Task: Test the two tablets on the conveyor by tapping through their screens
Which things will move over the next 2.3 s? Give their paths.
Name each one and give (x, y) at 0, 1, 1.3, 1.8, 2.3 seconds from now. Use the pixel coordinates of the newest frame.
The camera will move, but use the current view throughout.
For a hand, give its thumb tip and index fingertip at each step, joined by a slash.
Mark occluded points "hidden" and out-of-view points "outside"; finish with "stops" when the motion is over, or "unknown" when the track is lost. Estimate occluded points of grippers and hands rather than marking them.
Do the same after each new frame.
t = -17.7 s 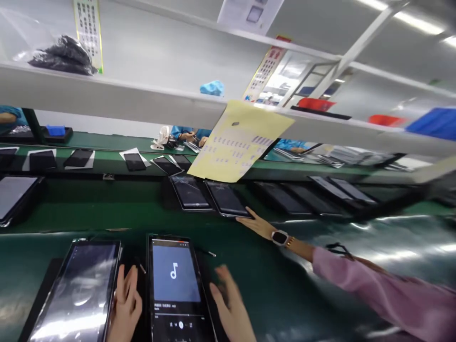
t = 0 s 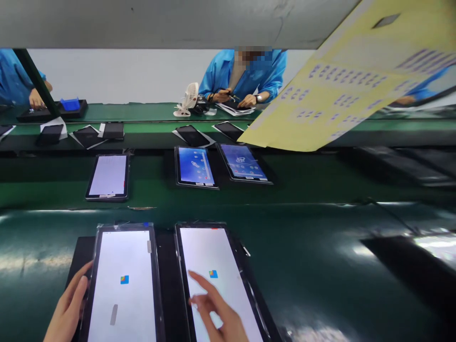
black tablet with red sticker: (215, 282) (209, 282) (208, 282) (209, 278) (208, 274)
left hand: (86, 276)/(93, 270) (91, 276)/(95, 276) (90, 277)/(93, 277) (90, 277)/(95, 275) (94, 280)/(96, 276)
right hand: (199, 295)/(191, 276) (237, 269)/(233, 265) (228, 245)/(223, 241) (237, 231)/(231, 227) (221, 244)/(221, 231)

